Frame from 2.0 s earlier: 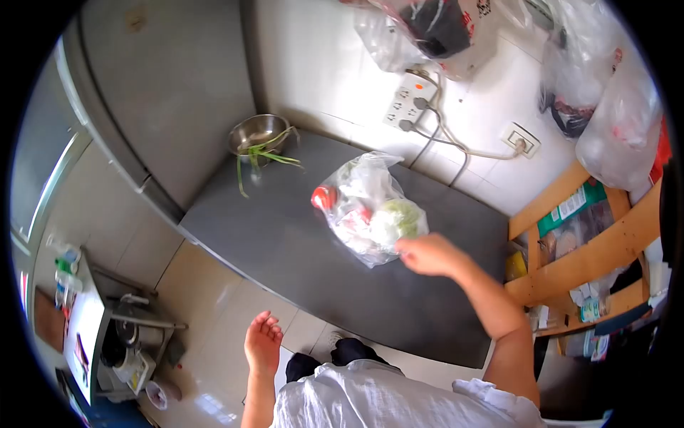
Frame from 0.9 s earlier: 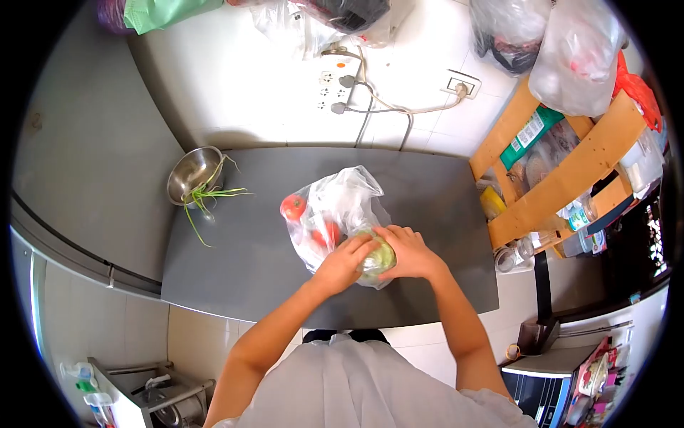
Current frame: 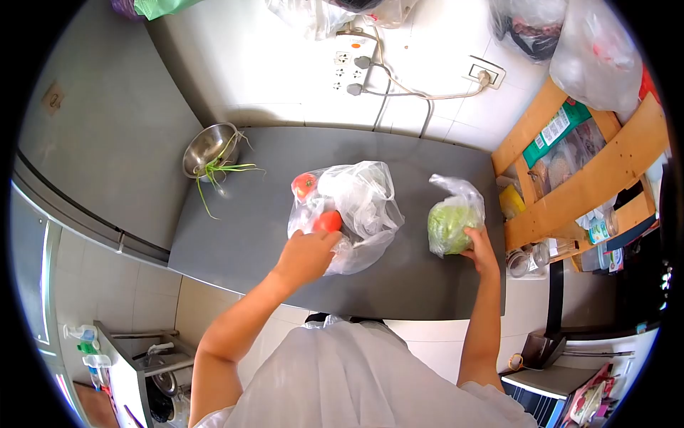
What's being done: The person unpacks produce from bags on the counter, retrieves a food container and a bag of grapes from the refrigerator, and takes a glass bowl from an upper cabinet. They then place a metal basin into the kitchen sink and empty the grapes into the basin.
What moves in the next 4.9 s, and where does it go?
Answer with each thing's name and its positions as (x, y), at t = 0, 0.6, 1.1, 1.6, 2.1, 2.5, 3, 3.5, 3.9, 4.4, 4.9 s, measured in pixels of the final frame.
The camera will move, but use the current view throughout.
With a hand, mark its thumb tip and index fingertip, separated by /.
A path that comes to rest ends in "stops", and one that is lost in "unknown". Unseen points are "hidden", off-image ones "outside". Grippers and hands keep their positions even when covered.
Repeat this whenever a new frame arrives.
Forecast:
green cabbage in a clear bag: (452, 224) (466, 228) (460, 232) stops
large clear plastic bag: (346, 218) (338, 226) (335, 228) (331, 220) (335, 215) (330, 223) (322, 225) (314, 227) (311, 230) (327, 230) (299, 229)
plastic bag of green vegetables: (360, 198) (360, 198) (360, 198) (346, 192) (410, 200) (433, 197) (428, 190) stops
tan root vegetable in a clear bag: hidden (309, 249) (309, 249) (309, 249) (309, 249) (309, 249) (309, 249) (295, 242) (330, 217) (395, 213) (362, 249)
left hand: (329, 255)/(335, 238) (326, 298)/(347, 287) (328, 287)/(345, 281) (322, 252)/(326, 223) (334, 260)/(337, 235) (322, 277)/(327, 272) (314, 281)/(322, 281) (301, 288)/(317, 287) (295, 281)/(308, 280) (306, 283)/(317, 275) (361, 265)/(357, 235)
right hand: (468, 228)/(469, 220) (488, 240)/(490, 223) (431, 220)/(434, 201) (377, 199)/(368, 164) (463, 132)/(449, 118) (472, 171)/(460, 160) (395, 207)/(381, 190) (316, 253)/(318, 230) (364, 245)/(350, 215) (417, 232)/(389, 218) (397, 236)/(394, 224)

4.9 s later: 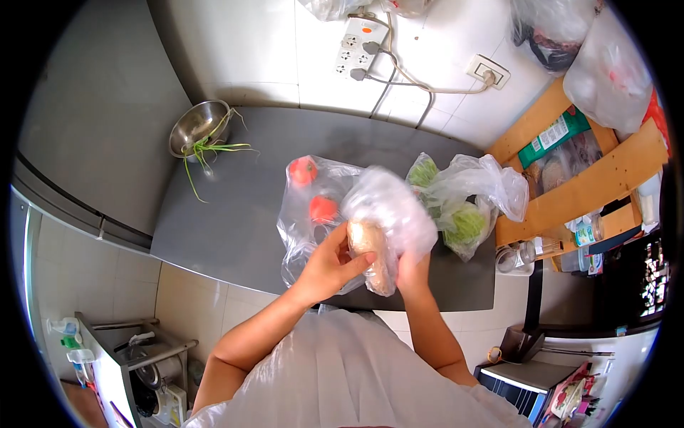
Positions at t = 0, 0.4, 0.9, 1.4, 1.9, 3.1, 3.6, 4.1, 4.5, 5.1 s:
large clear plastic bag: (315, 219) (315, 219) (315, 219) (315, 219) (335, 220) (332, 213) (337, 225) (328, 217) (303, 209) (303, 209)
tan root vegetable in a clear bag: (379, 241) (376, 247) (379, 255) (399, 253) (408, 251) (408, 251) (408, 251) (408, 251) (408, 251) (429, 246)
red tomato: (302, 170) (302, 170) (302, 170) (302, 170) (302, 170) (298, 179) (383, 221) (297, 200) stops
red tomato: (323, 210) (323, 210) (323, 210) (323, 210) (323, 210) hidden (390, 261) (313, 236) (318, 231) (325, 223)
left hand: (370, 257)/(363, 225) (367, 264)/(366, 221) (365, 268)/(369, 224) (364, 266)/(362, 229) (303, 188)/(298, 183) (283, 212)/(273, 192) (279, 197)/(277, 197) (266, 209)/(261, 209) (252, 234)/(243, 222) (301, 229)/(307, 212)
right hand: (405, 228)/(400, 215) (436, 218)/(400, 209) (463, 221)/(431, 209) (463, 218)/(439, 213) (415, 237)/(421, 216) (297, 190)/(304, 162) (406, 222)/(378, 221) (296, 205)/(305, 188) (291, 214)/(305, 186) (430, 258)/(444, 244)

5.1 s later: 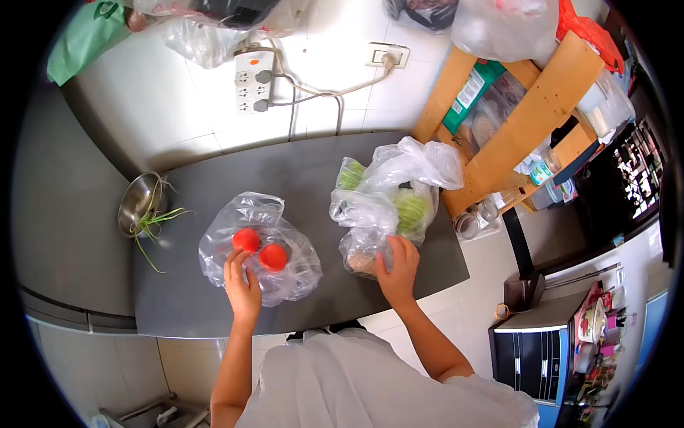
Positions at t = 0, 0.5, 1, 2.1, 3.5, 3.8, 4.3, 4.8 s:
green cabbage in a clear bag: (408, 211) (408, 211) (402, 238) hidden hidden hidden hidden hidden
tan root vegetable in a clear bag: (366, 248) (334, 246) (334, 246) hidden hidden hidden hidden hidden
left hand: (248, 271)/(247, 254) (291, 277)/(295, 262) (301, 288)/(304, 273) outside outside outside outside outside
right hand: (376, 257)/(384, 240) (413, 222)/(431, 204) (423, 226)/(415, 228) (132, 398)/(125, 390) unknown

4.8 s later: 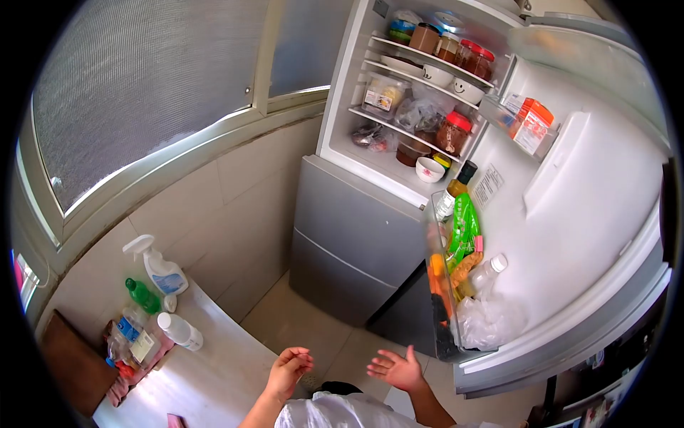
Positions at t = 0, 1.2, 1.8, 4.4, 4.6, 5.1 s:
left hand: (303, 359)/(306, 353) (292, 358)/(295, 353) (292, 355)/(294, 350) (300, 357)/(303, 352) (299, 357)/(303, 353) (258, 339)/(258, 336)
right hand: (413, 346)/(385, 350) (367, 328)/(338, 338) (366, 327)/(337, 335) unknown

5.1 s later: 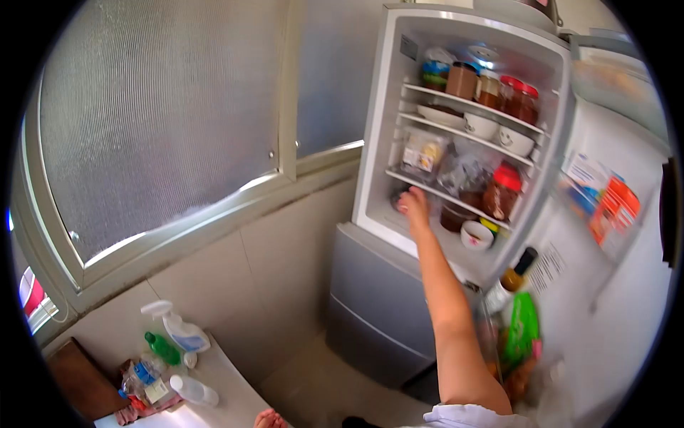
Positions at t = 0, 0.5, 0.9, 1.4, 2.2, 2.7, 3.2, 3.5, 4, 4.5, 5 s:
clear plastic food container: (423, 153) (425, 148) (420, 154) (362, 306) outside stops
clear plastic container lid: (426, 135) (427, 133) (422, 136) (350, 279) outside outside outside outside stops
yellow food in a clear bag: hidden hidden hidden (374, 314) outside outside outside outside outside outside outside
left hand: (269, 416)/(271, 413) (273, 401)/(274, 397) (270, 400)/(271, 394) (244, 417)/(245, 412) outside unknown
right hand: (406, 195)/(408, 190) (412, 140)/(414, 143) (411, 142)/(408, 155) (426, 283)/(421, 311) (262, 408)/(268, 416) (205, 424)/(196, 408) outside outside outside outside outside

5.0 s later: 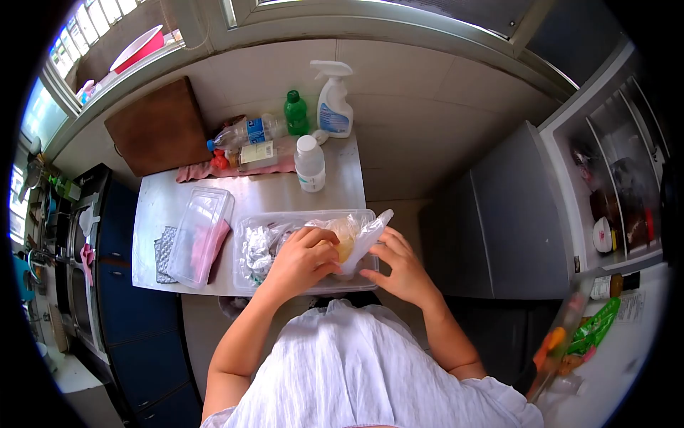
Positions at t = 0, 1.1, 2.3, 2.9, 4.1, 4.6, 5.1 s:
clear plastic food container: (306, 253) (306, 253) (306, 253) (306, 253) (325, 270) (514, 221) (607, 161)
clear plastic container lid: (201, 236) (201, 236) (194, 240) (225, 213) (328, 267) (521, 210) (603, 159)
yellow food in a clear bag: (347, 244) (353, 244) (297, 255) (308, 256) (362, 289) (561, 250) (615, 159)
left hand: (335, 269)/(332, 260) (336, 272)/(334, 263) (188, 278)/(193, 287) (172, 282)/(175, 267) (258, 250)/(259, 244) (513, 128)/(507, 126) (629, 111)/(627, 110)
right hand: (366, 274)/(369, 249) (355, 277)/(360, 256) (302, 288)/(300, 283) (333, 273)/(327, 267) (394, 279)/(396, 270) (547, 296)/(570, 276) (577, 186)/(595, 194)

